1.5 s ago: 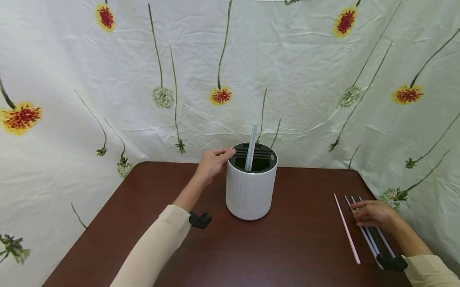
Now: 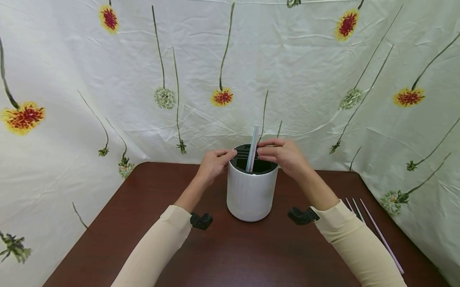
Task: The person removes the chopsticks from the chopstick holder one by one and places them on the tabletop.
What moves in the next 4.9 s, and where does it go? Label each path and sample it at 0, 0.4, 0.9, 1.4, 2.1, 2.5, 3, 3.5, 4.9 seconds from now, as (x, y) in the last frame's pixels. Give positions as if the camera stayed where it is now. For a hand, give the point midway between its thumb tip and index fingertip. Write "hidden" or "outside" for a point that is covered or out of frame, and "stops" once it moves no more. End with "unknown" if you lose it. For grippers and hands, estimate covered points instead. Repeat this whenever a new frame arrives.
pink chopstick: (254, 150) (254, 150) (254, 150) (255, 149) (288, 115) (326, 129) (342, 178) (340, 215) (346, 229)
right hand: (249, 148) (246, 151) (245, 152) (247, 145) (287, 99) (323, 112) (331, 159) (325, 196) (328, 211)

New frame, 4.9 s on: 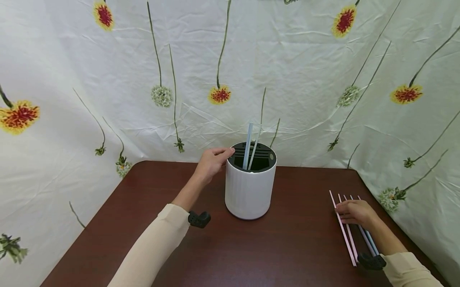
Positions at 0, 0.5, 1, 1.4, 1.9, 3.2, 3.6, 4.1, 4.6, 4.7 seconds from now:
pale green chopstick: (254, 147) (254, 147) (254, 147) (254, 147) (254, 147) (255, 148) (285, 115) (334, 153) (339, 205) (338, 210)

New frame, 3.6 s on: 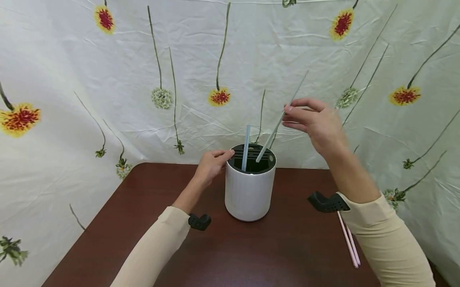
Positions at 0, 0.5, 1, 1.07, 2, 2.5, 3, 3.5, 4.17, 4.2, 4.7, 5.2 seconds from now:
pale green chopstick: (282, 116) (330, 154) (338, 206) (337, 211) (337, 225) (333, 227) stops
right hand: (277, 110) (326, 134) (326, 189) (325, 194) (323, 208) (325, 209) (321, 194) (285, 154) (241, 146) (240, 147) (237, 151) (239, 144)

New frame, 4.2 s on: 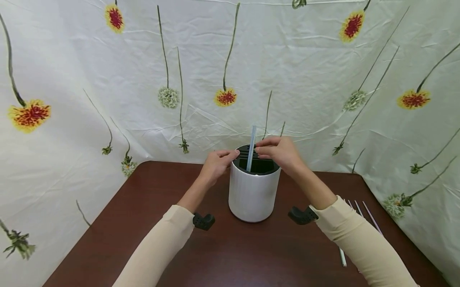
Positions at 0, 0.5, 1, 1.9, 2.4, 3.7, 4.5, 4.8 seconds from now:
pale green chopstick: (252, 148) (253, 149) (254, 146) (323, 131) (333, 187) (333, 226) (338, 237) (338, 237)
right hand: (246, 147) (243, 152) (245, 144) (318, 119) (321, 170) (319, 209) (314, 189) (297, 161)

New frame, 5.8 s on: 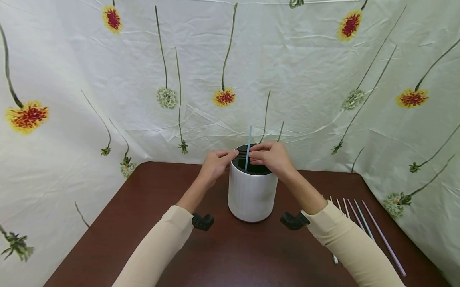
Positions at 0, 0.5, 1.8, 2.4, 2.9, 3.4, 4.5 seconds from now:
light blue chopstick: (248, 147) (248, 148) (300, 119) (323, 177) (323, 212) (323, 222) (320, 227)
right hand: (240, 152) (237, 153) (292, 110) (313, 161) (311, 195) (310, 205) (311, 208)

